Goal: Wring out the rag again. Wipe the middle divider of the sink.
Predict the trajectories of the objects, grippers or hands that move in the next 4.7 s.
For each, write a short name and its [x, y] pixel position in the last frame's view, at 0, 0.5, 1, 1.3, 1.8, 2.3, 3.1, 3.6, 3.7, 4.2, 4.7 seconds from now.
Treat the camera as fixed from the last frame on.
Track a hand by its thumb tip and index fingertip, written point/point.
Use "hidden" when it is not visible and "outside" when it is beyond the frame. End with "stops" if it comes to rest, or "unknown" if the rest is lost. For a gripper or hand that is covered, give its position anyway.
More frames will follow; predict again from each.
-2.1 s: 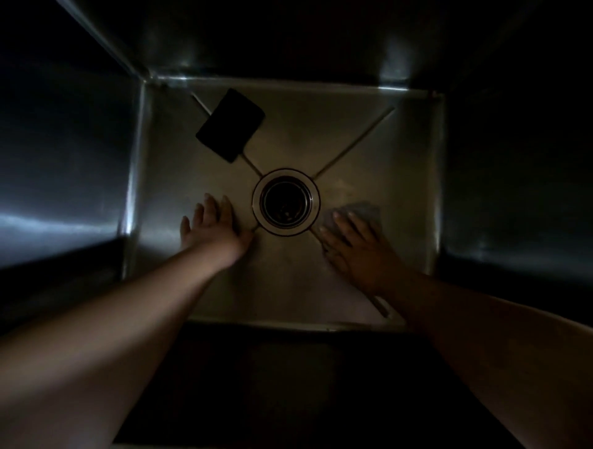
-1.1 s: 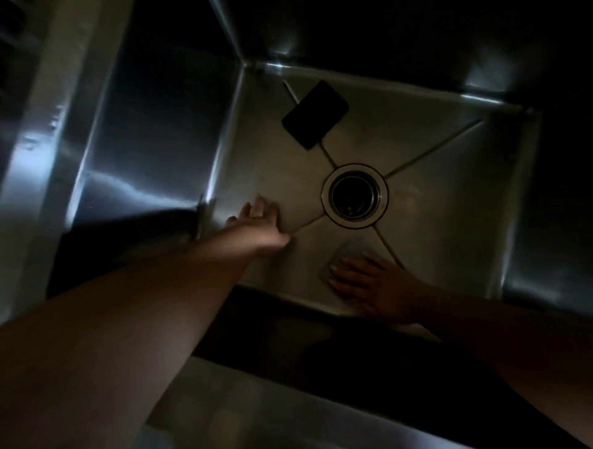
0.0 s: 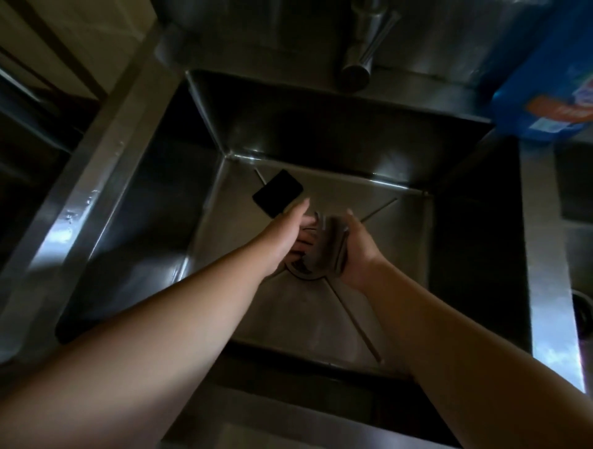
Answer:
grey cleaning rag: [324, 245] [327, 229] [315, 231] [316, 239] [317, 233] [323, 243] [548, 293] outside outside outside outside
left hand: [308, 200]/[322, 222] [265, 197]/[283, 216] [262, 208]/[277, 229] [263, 212]/[279, 230] [270, 217]/[282, 238] [292, 214]/[294, 227] [536, 244]/[555, 257] outside outside outside outside
right hand: [342, 211]/[302, 221] [327, 207]/[319, 214] [299, 221]/[301, 223] [301, 224]/[307, 229] [314, 215]/[311, 227] [330, 206]/[310, 222] [549, 258]/[526, 263] outside outside outside outside

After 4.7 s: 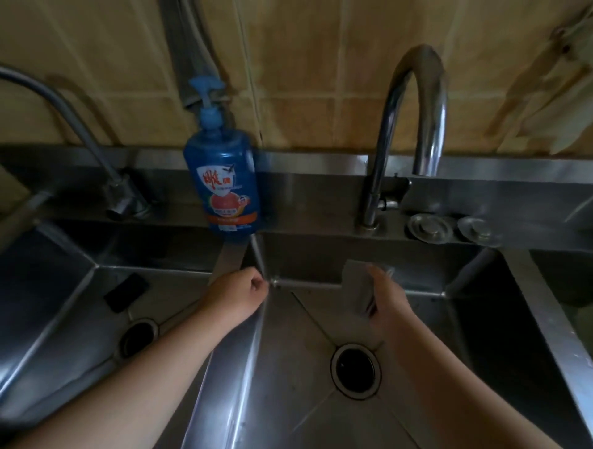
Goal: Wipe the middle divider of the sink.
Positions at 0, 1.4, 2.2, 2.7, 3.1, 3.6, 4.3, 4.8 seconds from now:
grey cleaning rag: [359, 288] [336, 224] [308, 223] [305, 220] [314, 226] [340, 226] [302, 299] [262, 319]
left hand: [268, 276]/[265, 285] [293, 252]/[278, 219] [296, 259]/[283, 220] [287, 267]/[278, 229] [290, 263]/[277, 225] [301, 260]/[289, 221] [247, 285]/[231, 249] [238, 305]/[226, 269]
right hand: [364, 265]/[359, 275] [314, 228]/[325, 212] [293, 227]/[290, 221] [291, 227]/[288, 216] [297, 234]/[297, 218] [322, 229]/[324, 217] [306, 281]/[293, 293] [263, 298]/[250, 307]

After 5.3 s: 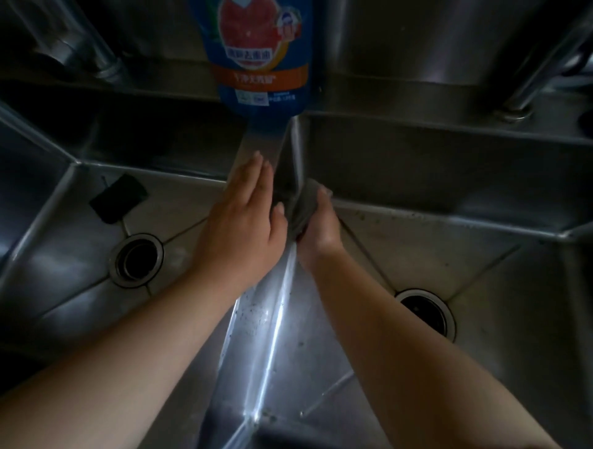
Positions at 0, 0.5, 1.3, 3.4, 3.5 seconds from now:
grey cleaning rag: [302, 208] [293, 173] [284, 179] hidden hidden
left hand: [284, 202]/[268, 155] [279, 193]/[270, 153] [271, 187]/[262, 149] [275, 187]/[267, 148] [277, 190]/[268, 149]
right hand: [312, 185]/[289, 190] [307, 152]/[261, 150] [284, 160]/[254, 164] unknown

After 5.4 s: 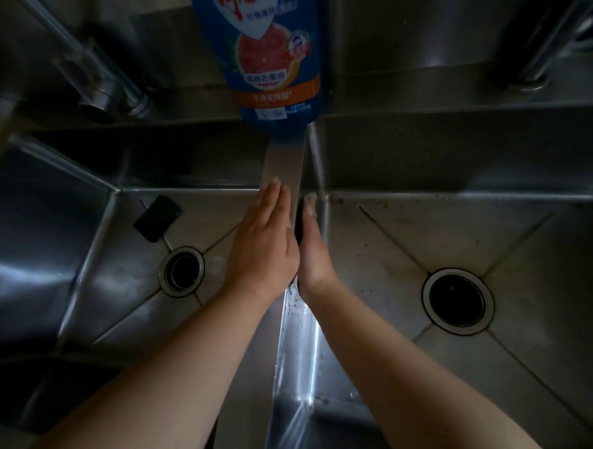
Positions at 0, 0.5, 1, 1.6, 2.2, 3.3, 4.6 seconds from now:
grey cleaning rag: hidden [302, 232] [301, 239] [306, 254] [298, 295] [289, 350] [285, 368]
left hand: [287, 213]/[283, 174] [289, 214]/[284, 174] [284, 214]/[283, 175] [284, 214]/[283, 177] [274, 226]/[269, 187] [276, 282]/[273, 245] [256, 322]/[249, 283]

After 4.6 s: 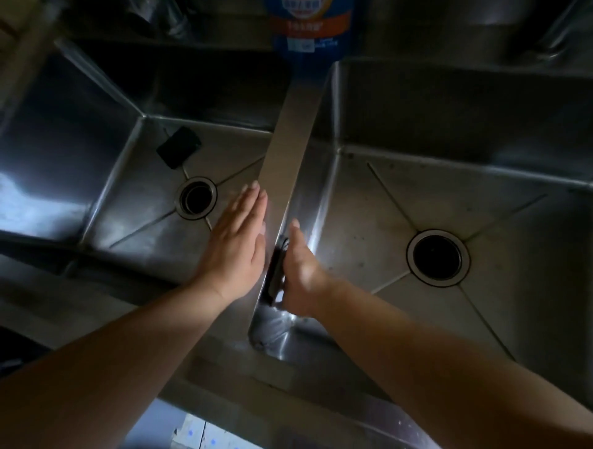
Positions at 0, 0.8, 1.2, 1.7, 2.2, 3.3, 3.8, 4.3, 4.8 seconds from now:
grey cleaning rag: [277, 271] [290, 260] [288, 282] [277, 299] [276, 310] [335, 349] [291, 346] [319, 353] [321, 354]
left hand: [259, 223]/[258, 194] [270, 231]/[277, 202] [270, 230]/[277, 201] [268, 231]/[277, 202] [266, 233]/[275, 207] [249, 318]/[230, 283] unknown
right hand: [291, 218]/[254, 248] [307, 220]/[270, 237] [304, 231]/[281, 268] [297, 243]/[264, 278] [265, 268]/[248, 284] [319, 324]/[319, 349] [280, 337]/[267, 338] [291, 334]/[291, 343] [295, 331]/[292, 360]

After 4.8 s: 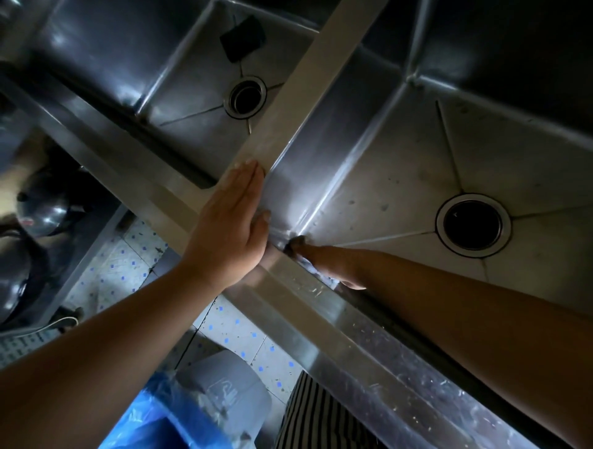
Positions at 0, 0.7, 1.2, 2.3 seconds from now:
grey cleaning rag: [310, 265] [331, 282] [333, 280] [351, 291]
right hand: [293, 235]/[283, 262] [313, 253]/[304, 271] [308, 236]/[300, 246] [323, 252]/[320, 262]

